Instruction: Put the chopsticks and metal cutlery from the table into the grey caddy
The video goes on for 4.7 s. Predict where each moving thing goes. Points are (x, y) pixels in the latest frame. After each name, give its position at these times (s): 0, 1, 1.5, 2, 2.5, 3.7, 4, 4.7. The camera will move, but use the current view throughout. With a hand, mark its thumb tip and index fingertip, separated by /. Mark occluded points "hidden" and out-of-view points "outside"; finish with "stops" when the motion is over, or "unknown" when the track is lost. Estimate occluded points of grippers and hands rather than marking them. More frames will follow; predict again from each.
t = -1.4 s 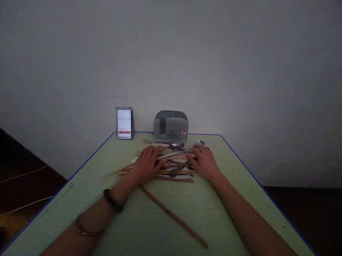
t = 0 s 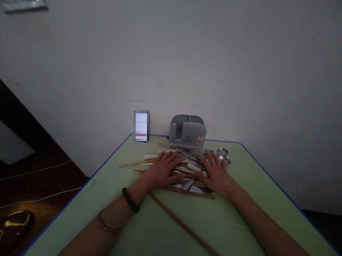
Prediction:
brown chopstick with patterned end: (183, 225) (183, 225) (186, 228) (191, 192) (191, 195) (203, 224) stops
pile of metal cutlery and chopsticks: (184, 171) (186, 171) (186, 168) (184, 169) (186, 171) (192, 177) (188, 176) (185, 174)
left hand: (183, 175)/(185, 159) (176, 161)/(181, 158) (173, 163)/(172, 154) (172, 159)/(169, 148) (177, 164)/(173, 150) (190, 186)/(191, 162) (172, 156)/(170, 146) (168, 161)/(166, 152)
right hand: (195, 171)/(198, 155) (220, 159)/(211, 154) (175, 224)/(175, 176) (204, 171)/(204, 157) (200, 177)/(207, 161) (207, 172)/(214, 165) (209, 167)/(213, 158) (194, 194)/(194, 167)

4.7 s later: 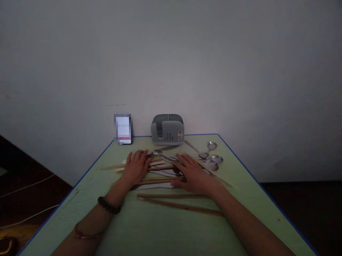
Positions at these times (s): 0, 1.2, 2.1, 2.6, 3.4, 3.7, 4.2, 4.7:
brown wooden chopstick: hidden hidden (201, 160) (196, 158) (200, 153) (208, 144) (217, 106) (172, 111)
left hand: (149, 159)/(148, 151) (154, 163)/(151, 152) (160, 168)/(165, 162) (169, 181)/(172, 177) (164, 172)/(164, 173) (164, 169)/(164, 166) (162, 168)/(162, 153) (162, 168)/(162, 151)
right hand: (172, 184)/(172, 161) (179, 168)/(177, 168) (188, 151)/(187, 153) (182, 159)/(185, 157) (190, 148)/(191, 148) (203, 137)/(198, 140) (210, 99)/(201, 107) (167, 111)/(170, 112)

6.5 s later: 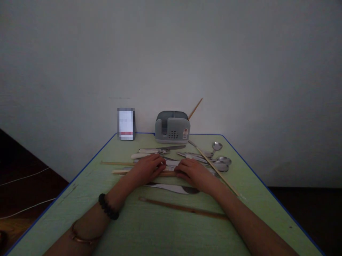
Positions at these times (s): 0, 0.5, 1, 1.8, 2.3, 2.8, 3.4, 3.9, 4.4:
brown wooden chopstick: (169, 173) (173, 155) (181, 151) (182, 155) (184, 155) (188, 155) (189, 156) (200, 149) (215, 129)
left hand: (165, 166)/(165, 166) (161, 157)/(161, 155) (160, 153)/(160, 153) (163, 154)/(164, 152) (162, 154)/(164, 152) (164, 153)/(164, 153) (164, 154)/(165, 155) (159, 151)/(161, 160) (158, 155)/(160, 159)
right hand: (177, 174)/(175, 171) (190, 152)/(188, 152) (194, 149)/(196, 151) (186, 157)/(183, 154) (186, 157)/(182, 155) (186, 158)/(181, 154) (186, 157)/(182, 153) (195, 150)/(192, 147) (210, 121)/(206, 119)

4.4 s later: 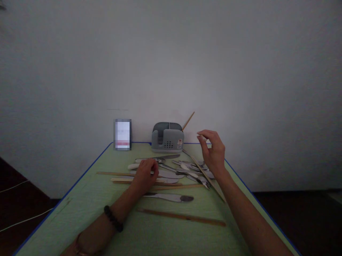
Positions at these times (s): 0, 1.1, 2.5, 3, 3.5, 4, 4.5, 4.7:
brown wooden chopstick: (206, 141) (186, 130) stops
brown chopstick with patterned end: (181, 216) (181, 216) (181, 216) (181, 216) (181, 216) (181, 216) (181, 195) (181, 196)
left hand: (155, 166)/(157, 169) (160, 168)/(161, 169) (167, 179)/(168, 178) (158, 172)/(157, 161) (153, 167)/(155, 169) (149, 174)/(152, 174) (140, 173)/(141, 174) (142, 172)/(144, 174)
right hand: (201, 136)/(198, 134) (183, 152)/(180, 143) (188, 165)/(182, 162) (174, 190)/(172, 169) (176, 181)/(170, 171) (171, 192)/(167, 178) (172, 196)/(171, 196) (173, 205)/(173, 197)

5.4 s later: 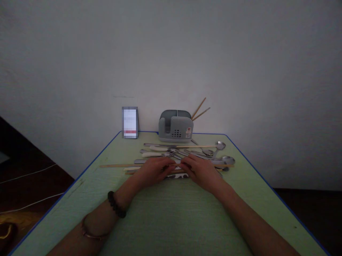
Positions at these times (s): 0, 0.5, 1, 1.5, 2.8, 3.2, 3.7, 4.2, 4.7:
brown chopstick with patterned end: (192, 168) (197, 162) (201, 161) (201, 160) (197, 160) (198, 163) stops
left hand: (173, 167)/(176, 165) (170, 159)/(172, 157) (170, 159)/(168, 159) (169, 157)/(167, 153) (169, 152)/(168, 154) (171, 153)/(171, 155) (168, 154)/(169, 157) (171, 156)/(169, 156) (172, 157)/(169, 157)
right hand: (181, 165)/(181, 165) (183, 160)/(183, 161) (183, 161)/(182, 161) (184, 159)/(181, 157) (185, 157)/(180, 153) (184, 160)/(179, 155) (182, 161)/(177, 157) (186, 158)/(181, 154) (185, 159)/(181, 155)

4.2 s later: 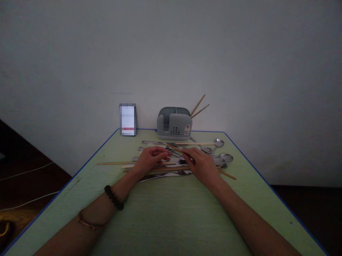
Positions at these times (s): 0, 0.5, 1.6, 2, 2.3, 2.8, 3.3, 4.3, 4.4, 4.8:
left hand: (169, 153)/(167, 153) (170, 154)/(168, 154) (172, 157)/(170, 157) (172, 159)/(170, 158) (173, 160)/(171, 160) (173, 163)/(173, 162) (173, 162)/(173, 161) (171, 161)/(174, 162) (171, 161)/(173, 162) (167, 154)/(168, 157)

